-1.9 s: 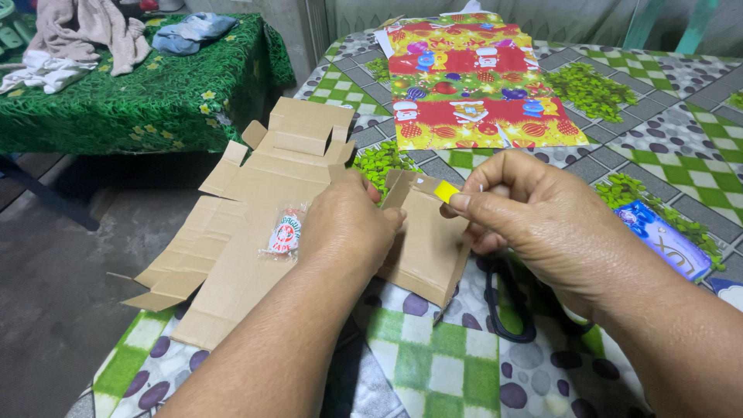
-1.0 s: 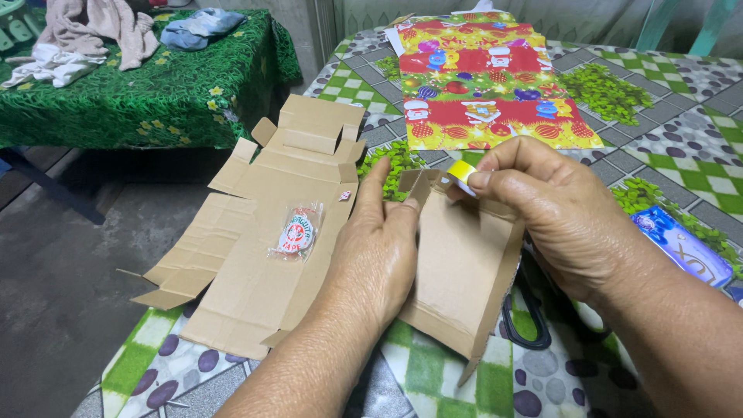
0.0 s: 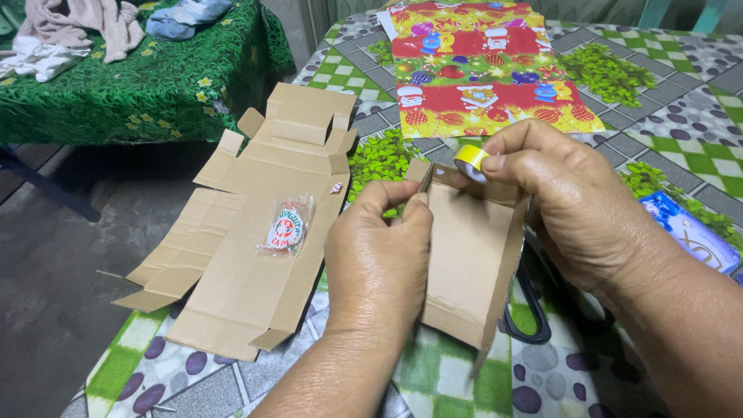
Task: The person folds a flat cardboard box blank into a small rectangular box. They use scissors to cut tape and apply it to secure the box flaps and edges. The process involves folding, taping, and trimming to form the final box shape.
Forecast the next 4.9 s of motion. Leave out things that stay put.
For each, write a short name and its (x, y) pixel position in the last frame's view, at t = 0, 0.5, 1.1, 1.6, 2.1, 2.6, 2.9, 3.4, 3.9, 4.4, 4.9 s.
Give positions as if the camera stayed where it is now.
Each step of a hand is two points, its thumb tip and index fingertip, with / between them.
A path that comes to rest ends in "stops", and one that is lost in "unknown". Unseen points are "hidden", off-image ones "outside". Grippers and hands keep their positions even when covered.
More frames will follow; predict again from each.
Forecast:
small cardboard box blank: (464, 258) (443, 246) (450, 228) (451, 204) (386, 154) (382, 171) (381, 169) (377, 182) (375, 167) (386, 148) (375, 161)
yellow tape roll: (471, 161) (481, 156) (528, 158) (516, 167) (488, 158) (477, 159) (480, 162) (480, 144) (472, 155) (470, 161) (457, 161)
left hand: (421, 204)/(416, 201) (409, 196)/(409, 179) (437, 198)/(444, 193) (444, 186)/(455, 184) (422, 180)/(430, 158) (440, 190)/(437, 192) (455, 195)/(451, 203) (438, 189)/(449, 201) (434, 181)/(438, 193) (415, 175)/(426, 180) (435, 181)/(429, 187)
right hand: (496, 165)/(488, 161) (515, 153)/(490, 162) (564, 145)/(518, 158) (556, 158)/(534, 170) (519, 155)/(501, 154) (507, 160)/(488, 160) (512, 167)/(488, 167) (510, 139)/(492, 145) (500, 151)/(494, 157) (497, 155)/(489, 159) (483, 167)/(466, 160)

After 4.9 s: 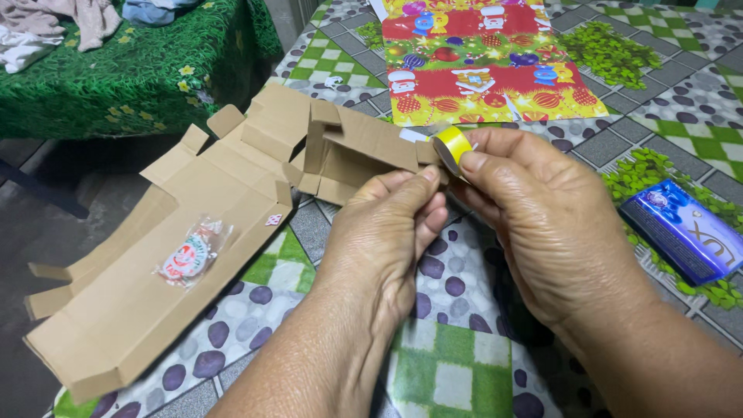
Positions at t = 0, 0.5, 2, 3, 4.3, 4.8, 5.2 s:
small cardboard box blank: (366, 151) (357, 173) (409, 242) (439, 254) (377, 221) (291, 142) (305, 154)
yellow tape roll: (453, 151) (451, 137) (468, 177) (476, 223) (398, 137) (432, 214) (413, 263)
large flat cardboard blank: (183, 238) (183, 238) (197, 214) (436, 177) stops
left hand: (430, 172)/(424, 178) (452, 173)/(453, 176) (275, 201)/(242, 165) (366, 201)/(373, 200) (340, 175)/(373, 179) (241, 140)/(269, 147) (256, 149)/(283, 151)
right hand: (481, 156)/(463, 149) (472, 144)/(460, 142) (482, 186)/(494, 173) (487, 234)/(491, 216) (407, 141)/(420, 125) (445, 231)/(455, 202) (421, 287)/(428, 248)

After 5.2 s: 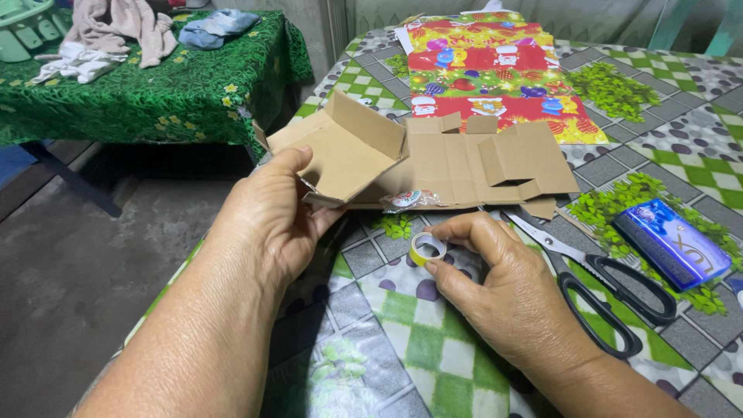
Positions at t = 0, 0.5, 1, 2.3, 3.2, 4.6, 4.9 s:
small cardboard box blank: (342, 151) (326, 171) (345, 154) (435, 245) (448, 241) (430, 216) (434, 214)
yellow tape roll: (427, 248) (427, 266) stops
left hand: (299, 148)/(319, 152) (289, 165)/(306, 163) (311, 166)/(320, 152) (394, 166)/(417, 187) (425, 162)/(426, 135) (391, 126)/(391, 143) (396, 130)/(393, 140)
right hand: (433, 269)/(441, 237) (433, 288)/(441, 252) (479, 235)/(487, 234) (470, 154)/(471, 167) (473, 162)/(465, 161) (455, 146)/(443, 138) (456, 149)/(446, 141)

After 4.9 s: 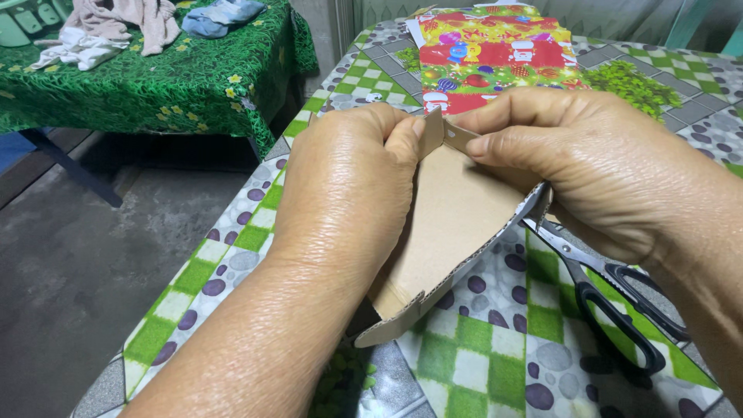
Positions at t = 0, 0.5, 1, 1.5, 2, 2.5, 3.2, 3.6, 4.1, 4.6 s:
small cardboard box blank: (455, 218) (465, 213) (458, 197) (421, 169) (430, 175) (447, 215) (475, 239) (480, 240) (466, 200) (460, 175)
left hand: (416, 124)/(410, 135) (436, 121)/(424, 138) (413, 131)/(410, 128) (375, 113)/(370, 103) (389, 115)/(387, 114) (412, 139)/(408, 146) (435, 154)/(428, 157) (432, 170)/(434, 159) (420, 103)/(410, 148) (441, 101)/(448, 144)
right hand: (478, 147)/(467, 138) (489, 138)/(469, 128) (516, 104)/(470, 130) (510, 129)/(474, 140) (501, 155)/(491, 147) (494, 141)/(481, 105) (489, 165)/(478, 150) (491, 158)/(485, 143) (519, 140)/(516, 123) (490, 152)/(495, 138)

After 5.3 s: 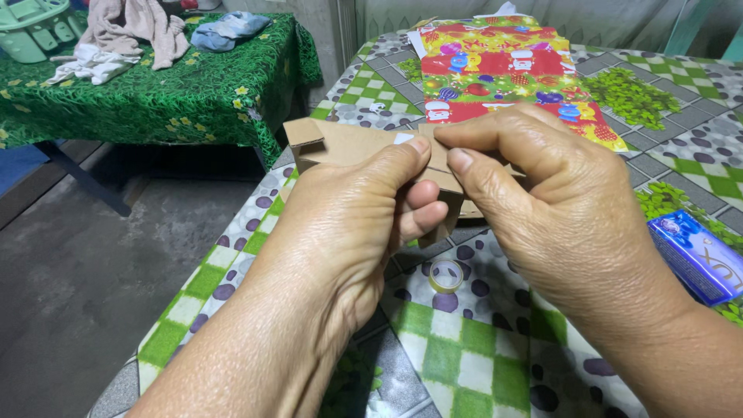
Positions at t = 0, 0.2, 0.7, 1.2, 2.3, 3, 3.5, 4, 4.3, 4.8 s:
small cardboard box blank: (377, 153) (345, 127) (349, 123) (317, 159) (304, 191) (344, 134) (356, 143) (340, 140) (342, 138) (339, 145)
yellow tape roll: (446, 275) (446, 275) (446, 275) (446, 275) (445, 240) (493, 130) (493, 137) (467, 184) (461, 195) (468, 183)
left hand: (418, 141)/(427, 159) (422, 119)/(431, 163) (436, 145)/(437, 177) (382, 174)/(377, 207) (364, 198)/(362, 219) (414, 163)/(412, 196) (426, 172)/(439, 192) (432, 165)/(450, 200) (433, 163)/(444, 202) (434, 159)/(454, 187)
right hand: (456, 160)/(443, 141) (447, 153)/(440, 132) (447, 163)/(441, 139) (518, 235)/(514, 224) (463, 261)/(463, 251) (546, 133)/(516, 135) (559, 136)/(518, 128) (520, 176)/(468, 202) (495, 190)/(475, 204) (510, 164)/(497, 166)

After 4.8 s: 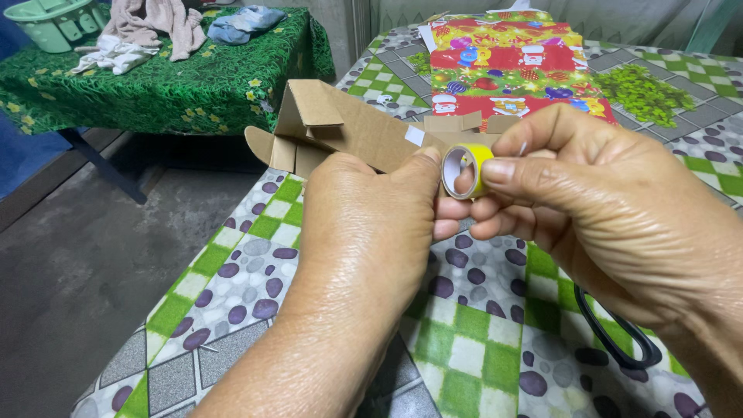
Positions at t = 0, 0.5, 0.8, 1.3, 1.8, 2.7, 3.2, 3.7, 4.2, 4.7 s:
small cardboard box blank: (348, 134) (350, 130) (361, 135) (373, 126) (364, 117) (360, 115) (368, 117) (366, 133) (368, 141) (355, 145)
yellow tape roll: (468, 172) (471, 181) (479, 178) (481, 171) (475, 167) (475, 166) (487, 176) (490, 186) (492, 192) (460, 191)
left hand: (436, 148)/(455, 176) (436, 157)/(449, 183) (444, 165)/(454, 183) (446, 185)/(438, 218) (439, 180)/(430, 210) (450, 172)/(446, 197) (452, 181)/(441, 215) (448, 170)/(458, 191) (452, 167)/(457, 196) (430, 167)/(441, 173)
right hand: (508, 155)/(497, 157) (507, 160)/(474, 146) (516, 157)/(485, 146) (505, 148)/(484, 142) (495, 138)/(477, 134) (461, 122)/(464, 142) (469, 133)/(468, 154) (482, 145)/(471, 155) (481, 154)/(476, 163) (468, 169)/(460, 154)

